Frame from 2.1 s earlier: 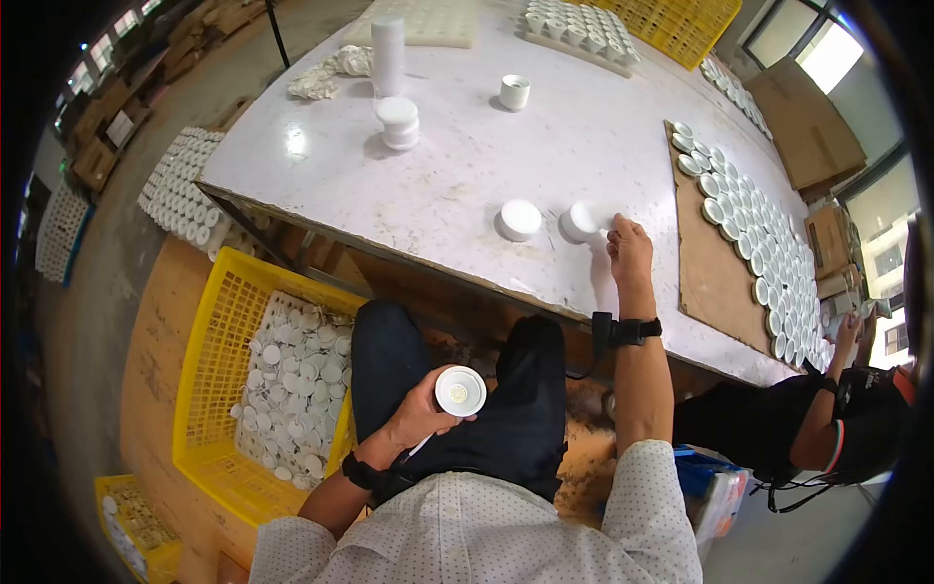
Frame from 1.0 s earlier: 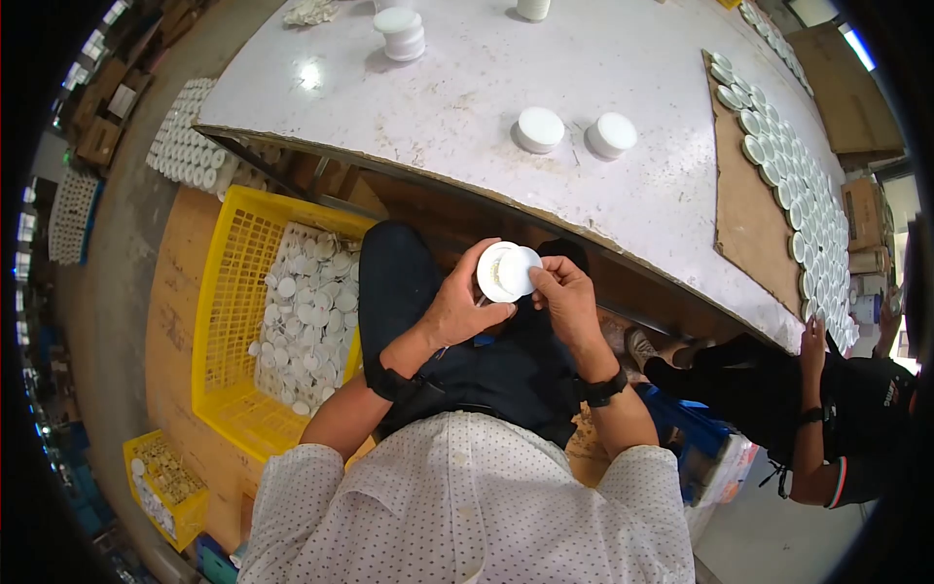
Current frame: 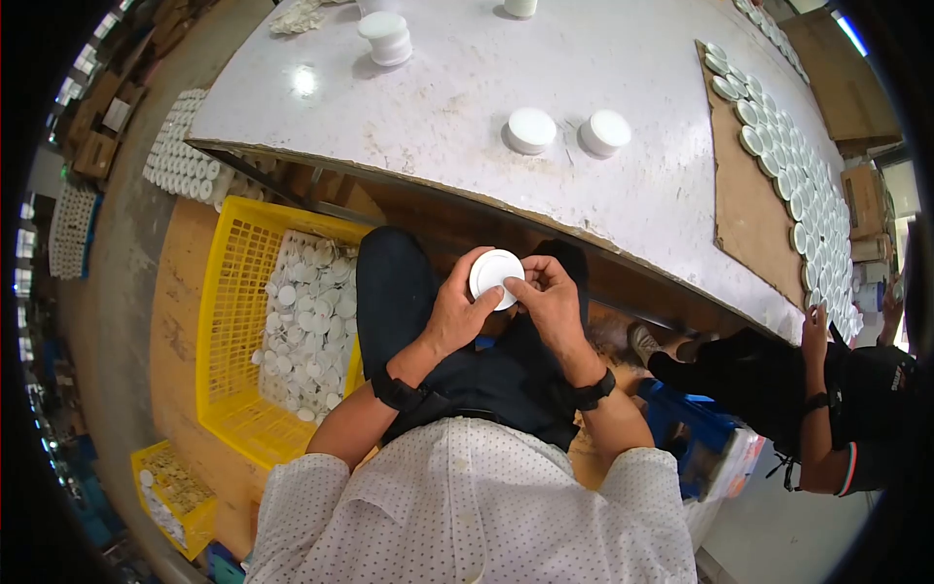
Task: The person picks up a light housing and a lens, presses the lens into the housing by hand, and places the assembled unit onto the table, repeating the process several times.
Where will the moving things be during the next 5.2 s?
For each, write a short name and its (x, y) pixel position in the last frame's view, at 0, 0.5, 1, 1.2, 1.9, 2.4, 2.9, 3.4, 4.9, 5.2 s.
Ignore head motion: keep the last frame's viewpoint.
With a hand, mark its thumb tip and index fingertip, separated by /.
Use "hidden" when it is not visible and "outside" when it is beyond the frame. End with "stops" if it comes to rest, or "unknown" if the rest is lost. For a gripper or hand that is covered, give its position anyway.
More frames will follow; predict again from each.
white round light housing: (496, 279) (495, 284) (494, 287) (493, 286) (459, 278) (301, 336) hidden hidden hidden hidden
frosted round lens: (499, 279) (495, 282) (494, 285) (493, 285) (459, 275) (301, 334) hidden hidden hidden hidden
white round light housing: hidden hidden hidden hidden hidden hidden (649, 151) (646, 139) (452, 297) (463, 303)
left hand: (500, 288)/(489, 249) (493, 293)/(489, 256) (496, 293)/(490, 258) (496, 291)/(490, 258) (466, 292)/(451, 254) (303, 340)/(294, 327) (326, 337)/(316, 327) (358, 296)/(356, 282) (471, 334)/(458, 286) (479, 343)/(470, 291)
right hand: (508, 279)/(519, 267) (506, 279)/(517, 274) (508, 278)/(520, 280) (506, 280)/(520, 282) (511, 282)/(520, 284) (606, 153)/(641, 123) (643, 155)/(679, 124) (626, 155)/(656, 117) (615, 125)/(627, 138) (622, 126)/(628, 140)

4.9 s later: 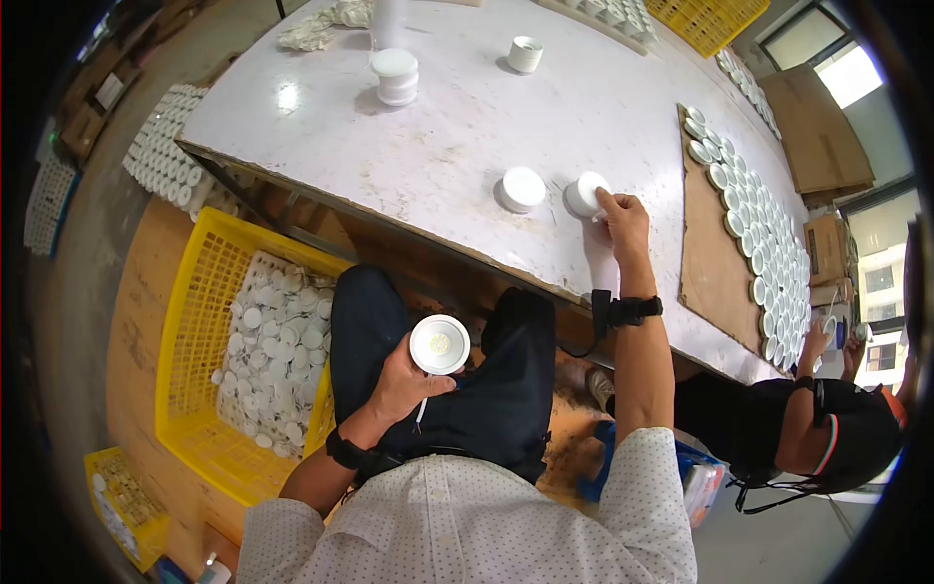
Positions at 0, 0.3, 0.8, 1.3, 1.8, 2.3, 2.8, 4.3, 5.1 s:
white round light housing: (439, 345) (449, 351) (455, 355) (477, 335) (469, 332) (473, 338) (470, 344) hidden hidden
frosted round lens: (593, 190) (594, 192) (609, 199) (572, 280) (523, 317) (479, 339) (469, 343) hidden hidden
left hand: (456, 380)/(443, 334) (462, 389)/(455, 339) (466, 390)/(461, 344) (488, 369)/(476, 312) (478, 363)/(464, 309) (481, 364)/(468, 312) (472, 355)/(463, 317) (272, 347)/(275, 346) (368, 294)/(353, 273)
right hand: (600, 190)/(608, 202) (606, 191)/(609, 203) (620, 203)/(613, 211) (581, 278)/(578, 289) (532, 317)/(526, 317) (486, 338)/(486, 330) (476, 339)/(494, 340) (612, 263)/(608, 265) (613, 268)/(613, 268)

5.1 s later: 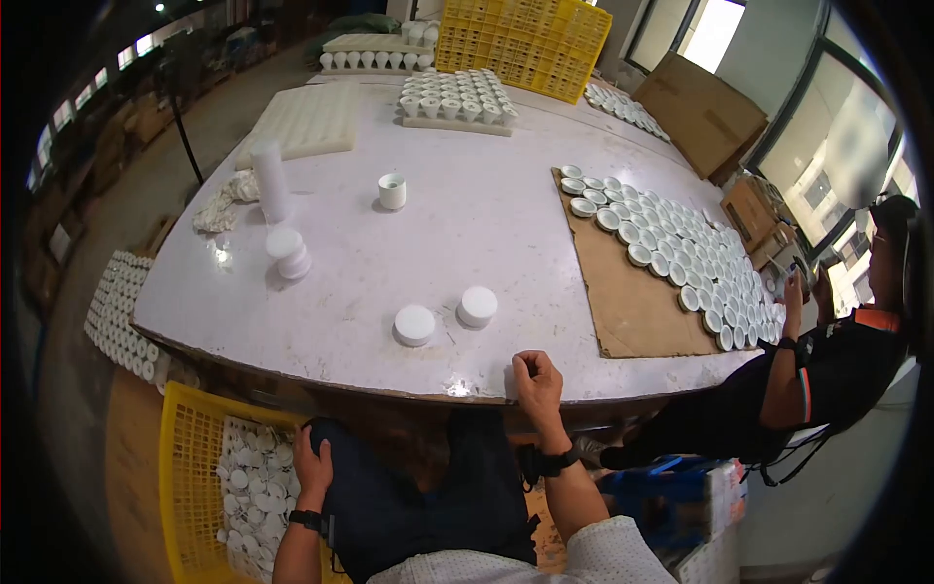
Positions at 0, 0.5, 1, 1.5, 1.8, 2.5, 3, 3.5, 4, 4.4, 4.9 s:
white round light housing: hidden hidden (607, 303) (584, 295) (607, 330) (406, 484) (399, 488) (415, 470) (416, 458) (422, 459) (415, 465)
frosted round lens: hidden hidden hidden hidden hidden (474, 303) (497, 292) (502, 341) (467, 423) (426, 455) (417, 462)
left hand: (324, 443)/(308, 427) (321, 443)/(307, 427) (319, 444)/(304, 429) (319, 447)/(302, 432) (380, 463)/(375, 448) (420, 505)/(407, 461) (414, 509)/(400, 468) (424, 495)/(414, 451) (426, 478)/(411, 436) (432, 477)/(412, 435) (421, 472)/(406, 441)
right hand: (517, 359)/(519, 359) (520, 360)/(521, 359) (529, 360)/(536, 354) (569, 302)/(596, 287) (593, 340)/(621, 310) (474, 340)/(492, 310) (506, 291)/(507, 295) (510, 342)/(512, 342) (472, 414)/(474, 424) (429, 450)/(441, 444) (418, 455)/(438, 453)

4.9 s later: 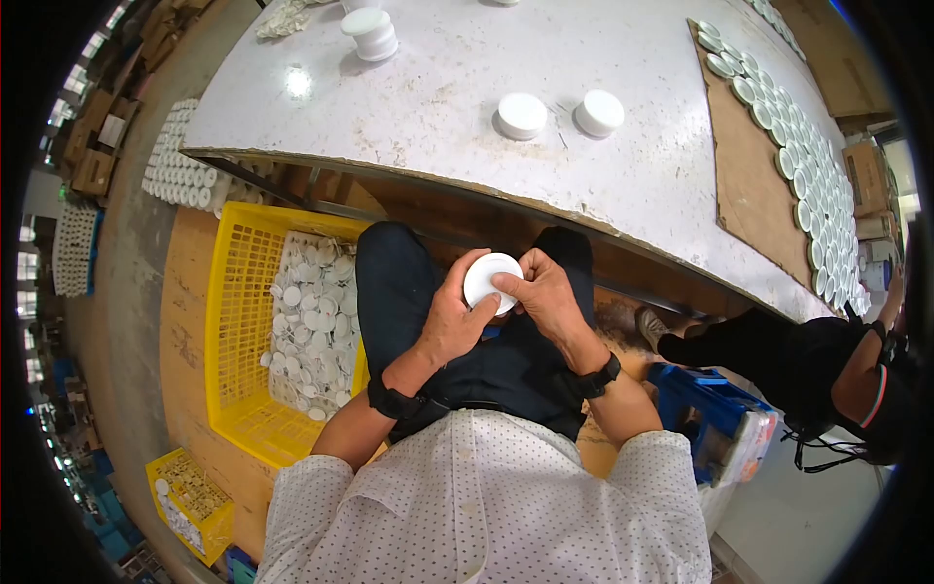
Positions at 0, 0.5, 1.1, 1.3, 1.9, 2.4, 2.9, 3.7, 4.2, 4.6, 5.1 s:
white round light housing: (493, 283) (404, 261) hidden hidden hidden hidden hidden hidden hidden hidden hidden
frosted round lens: (493, 282) (404, 260) hidden hidden hidden hidden hidden hidden hidden hidden hidden
white round light housing: hidden hidden hidden hidden (719, 129) (693, 119) (745, 147) (459, 307) (445, 311) (465, 286) (487, 266)
frosted round lens: hidden hidden hidden hidden hidden hidden hidden (600, 105) (622, 113) (635, 151) (501, 263)
left hand: (495, 296)/(486, 254) (397, 254)/(401, 245) (290, 349)/(291, 350) (319, 301)/(323, 297) (385, 255)/(374, 238) (384, 256)/(372, 241) (412, 263)/(401, 247) (468, 334)/(470, 281) (460, 339)/(457, 288) (475, 315)/(476, 263) (504, 290)/(485, 237)
right hand: (496, 274)/(520, 276) (531, 255)/(537, 256) (636, 202)/(636, 204) (634, 190)/(635, 194) (632, 194)/(635, 196) (683, 122)/(706, 115) (723, 146)/(748, 135) (595, 138)/(620, 111) (631, 107)/(636, 111) (632, 155)/(637, 152) (513, 257)/(516, 248)

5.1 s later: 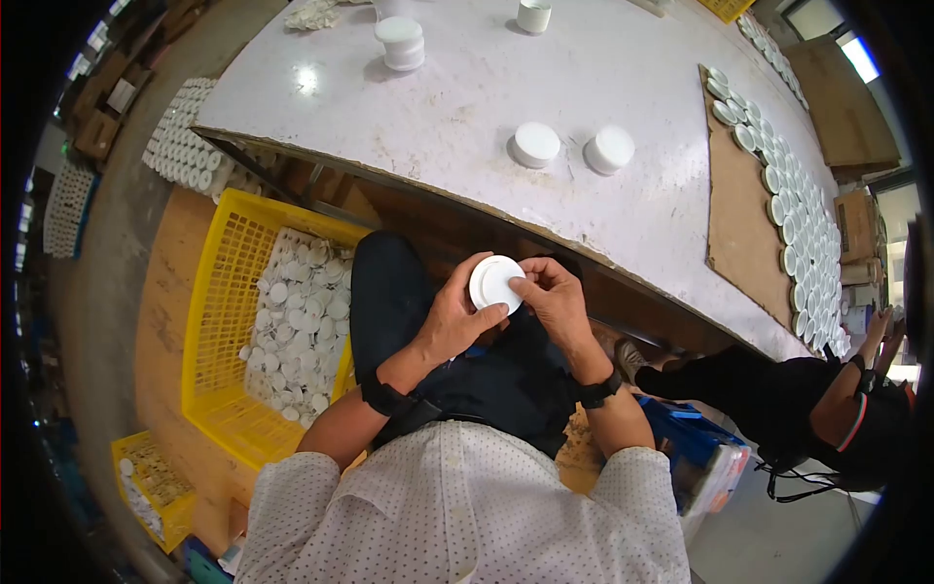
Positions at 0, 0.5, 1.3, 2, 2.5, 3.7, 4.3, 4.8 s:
white round light housing: (495, 285) (487, 295) (292, 304) hidden hidden hidden hidden hidden
frosted round lens: (502, 283) (488, 293) (293, 303) hidden hidden hidden hidden hidden
white round light housing: hidden hidden hidden hidden (731, 221) (711, 185) (540, 285) (455, 317)
short stack of white lenses: (534, 145) (534, 145) (532, 141) (532, 148) (611, 143) stops
left hand: (505, 309)/(490, 256) (488, 303)/(485, 265) (295, 309)/(280, 300) (347, 321)/(345, 310) (350, 334)/(347, 325) (341, 333)/(342, 323) (523, 329)/(516, 254) (469, 348)/(453, 295)
right hand: (515, 279)/(517, 271) (496, 288)/(514, 287) (528, 164)/(545, 116) (525, 169)/(530, 131) (612, 151)/(616, 121) (698, 185)/(725, 179) (532, 315)/(549, 243) (633, 147)/(648, 155)

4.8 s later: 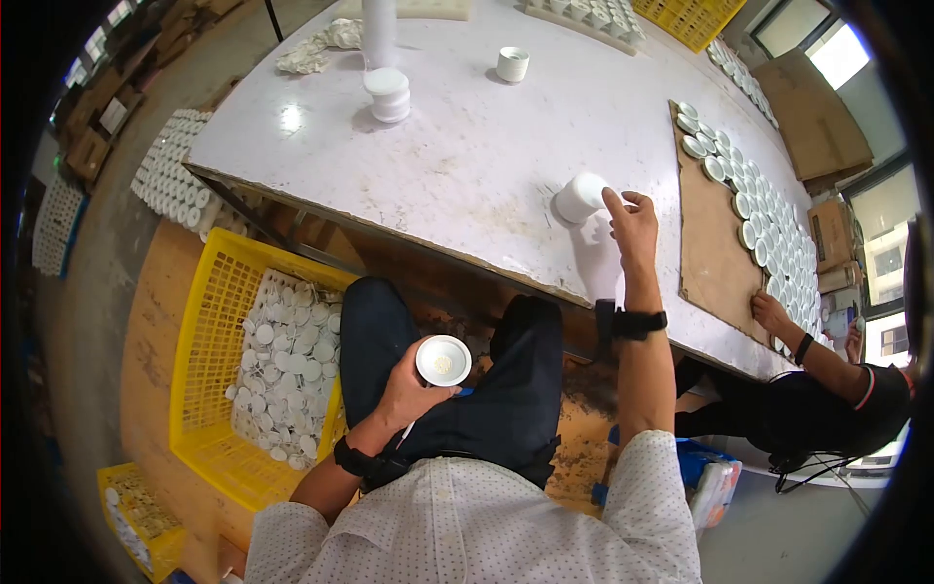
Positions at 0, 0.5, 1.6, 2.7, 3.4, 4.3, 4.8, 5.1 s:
white round light housing: (442, 361) (435, 363) (479, 339) (473, 347) (299, 343) hidden hidden hidden
frosted round lens: (591, 190) (600, 193) (533, 308) (473, 344) (299, 341) hidden hidden hidden
left hand: (457, 389)/(440, 340) (451, 388)/(432, 343) (486, 366)/(478, 315) (469, 341)/(473, 322) (299, 335)/(289, 328) (349, 326)/(343, 316) (368, 317)/(353, 298) (369, 317)/(354, 297)
right hand: (605, 192)/(620, 198) (612, 189)/(613, 202) (546, 323)/(546, 302) (485, 374)/(477, 351) (526, 353)/(521, 340) (590, 263)/(620, 230) (566, 188)/(599, 166) (563, 189)/(590, 162)

